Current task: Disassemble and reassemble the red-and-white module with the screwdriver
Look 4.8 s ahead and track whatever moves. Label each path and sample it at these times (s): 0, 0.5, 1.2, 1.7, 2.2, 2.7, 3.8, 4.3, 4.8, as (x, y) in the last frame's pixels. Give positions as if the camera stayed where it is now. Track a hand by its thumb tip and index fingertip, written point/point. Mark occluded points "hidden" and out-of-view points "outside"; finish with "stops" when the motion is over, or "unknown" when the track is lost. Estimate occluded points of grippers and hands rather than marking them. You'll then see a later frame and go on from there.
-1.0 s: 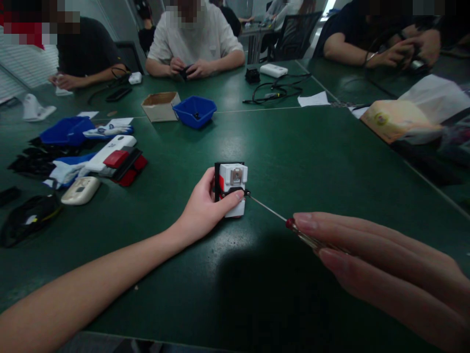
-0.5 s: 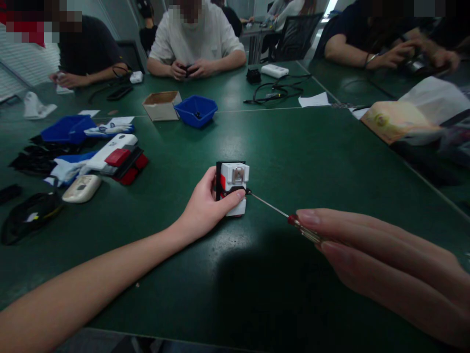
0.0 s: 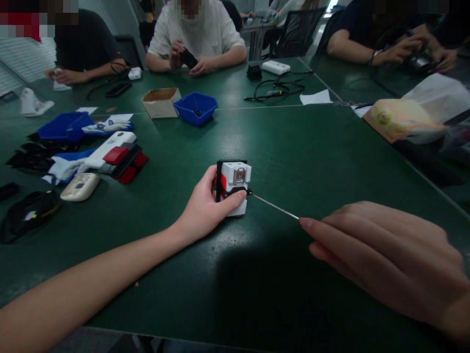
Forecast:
red-collared screwdriver: hidden (298, 226) (298, 227) (302, 228) (299, 229) (301, 229) (273, 240) (270, 221) (263, 231)
red-and-white module with black frame: (234, 185) (235, 186) (234, 186) (235, 186) (234, 186) (235, 187) (237, 184) (229, 176) (230, 174)
left hand: (250, 193)/(236, 174) (250, 195)/(236, 176) (250, 194)/(236, 174) (249, 196)/(237, 175) (248, 195)/(237, 174) (250, 196)/(237, 175) (251, 198)/(238, 173) (246, 188)/(230, 167) (245, 189)/(228, 163)

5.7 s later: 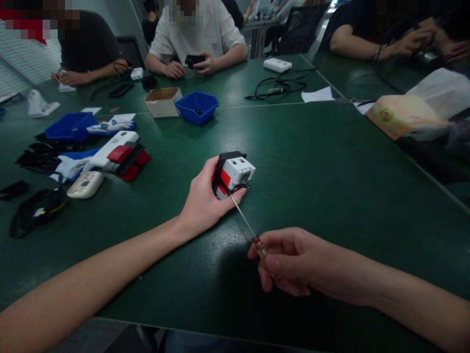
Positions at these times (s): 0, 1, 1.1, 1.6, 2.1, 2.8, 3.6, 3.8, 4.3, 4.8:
right hand: (254, 258)/(253, 265) (253, 256)/(249, 264) (253, 264)/(250, 260) (252, 266)/(251, 258) (253, 258)/(248, 259) (254, 262)/(257, 256) (253, 247)/(246, 261) (254, 246)/(253, 249) (255, 245)/(261, 256) (258, 258)/(252, 254)

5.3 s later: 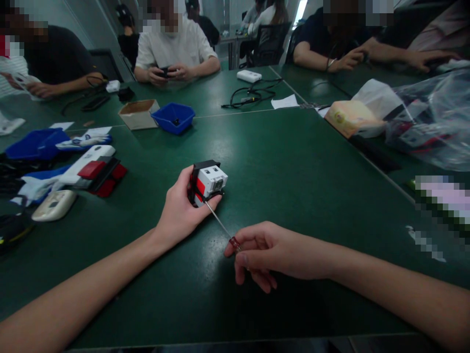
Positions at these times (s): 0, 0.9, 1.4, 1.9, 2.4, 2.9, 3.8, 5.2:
red-collared screwdriver: (232, 240) (233, 240) (232, 242) (237, 223) (239, 216) (267, 186) (257, 196) (262, 185)
red-and-white module with black frame: (208, 182) (148, 133) (140, 143) (133, 146) stops
black plastic frame: (102, 176) hidden hidden hidden (85, 151) (227, 208) (232, 204) (264, 218)
red module: (104, 177) (104, 177) (104, 177) (104, 177) (104, 177) (104, 177) (109, 177) (243, 218)
left hand: (222, 198)/(206, 170) (167, 150)/(148, 132) (164, 154)/(138, 143) (143, 167)/(119, 154) (111, 159)/(90, 141) (219, 236)/(231, 221) (124, 170)/(98, 167) (223, 247)/(230, 199)
right hand: (227, 264)/(227, 262) (231, 261)/(229, 262) (230, 262)/(228, 264) (229, 237)/(231, 242) (233, 230)/(233, 235) (244, 198)/(255, 209) (248, 203)/(239, 196) (251, 190)/(262, 206)

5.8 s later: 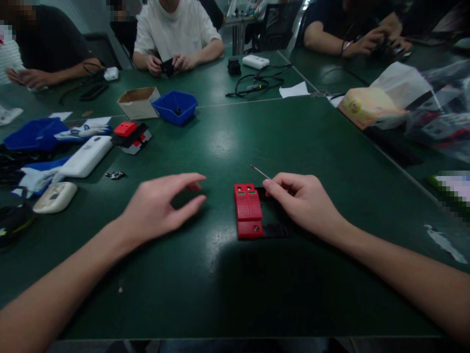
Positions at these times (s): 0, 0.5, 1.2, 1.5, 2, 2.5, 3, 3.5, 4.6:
red-collared screwdriver: (269, 179) (271, 178) (286, 168) (280, 178) (278, 184) stops
small black clips with screws: (115, 176) (130, 173) (203, 215) (206, 208) (205, 207) (206, 206) (207, 206) (205, 207) (205, 209)
left hand: (197, 199)/(199, 180) (142, 167)/(130, 171) (206, 234)/(214, 198) (205, 225)/(213, 199) (203, 219)/(209, 196) (201, 218)/(208, 197) (204, 220)/(209, 197) (201, 219)/(208, 197) (199, 220)/(209, 199)
right hand: (259, 182)/(269, 201) (261, 181)/(270, 200) (275, 172)/(293, 190) (272, 179)/(288, 192) (274, 176)/(285, 188) stops

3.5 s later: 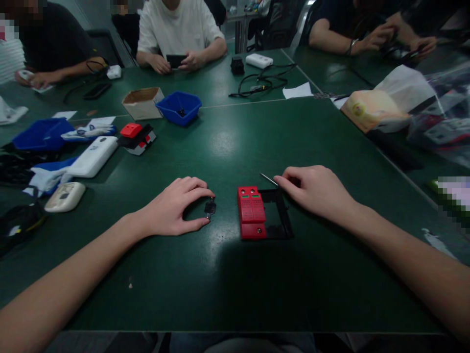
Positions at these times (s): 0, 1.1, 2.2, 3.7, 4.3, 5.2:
black plastic frame: (275, 214) (275, 214) (275, 214) (274, 217) (277, 187) (252, 209)
left hand: (206, 219)/(213, 198) (204, 220)/(213, 200) (248, 264)/(250, 188) (246, 250)/(250, 190) (244, 244)/(247, 188) (245, 245)/(243, 183)
right hand: (276, 179)/(285, 190) (276, 181)/(287, 192) (266, 192)/(266, 192) (266, 191)/(265, 192) (279, 170)/(277, 164) (278, 251)/(254, 242)

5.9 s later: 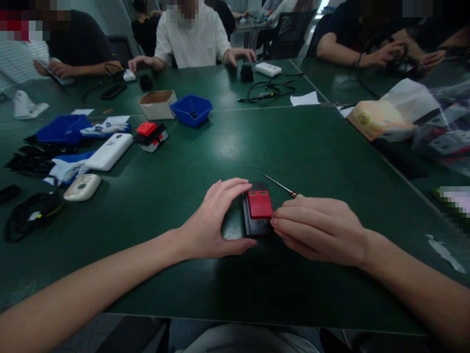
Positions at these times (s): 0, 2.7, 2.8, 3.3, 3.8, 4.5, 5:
black plastic frame: (258, 210) (261, 210) (261, 210) (261, 210) (259, 210) (260, 207) (260, 198)
left hand: (253, 244)/(254, 187) (255, 239)/(256, 191) (255, 239)/(257, 191) (255, 240)/(257, 191) (249, 240)/(258, 198) (247, 235)/(260, 197) (245, 225)/(256, 191)

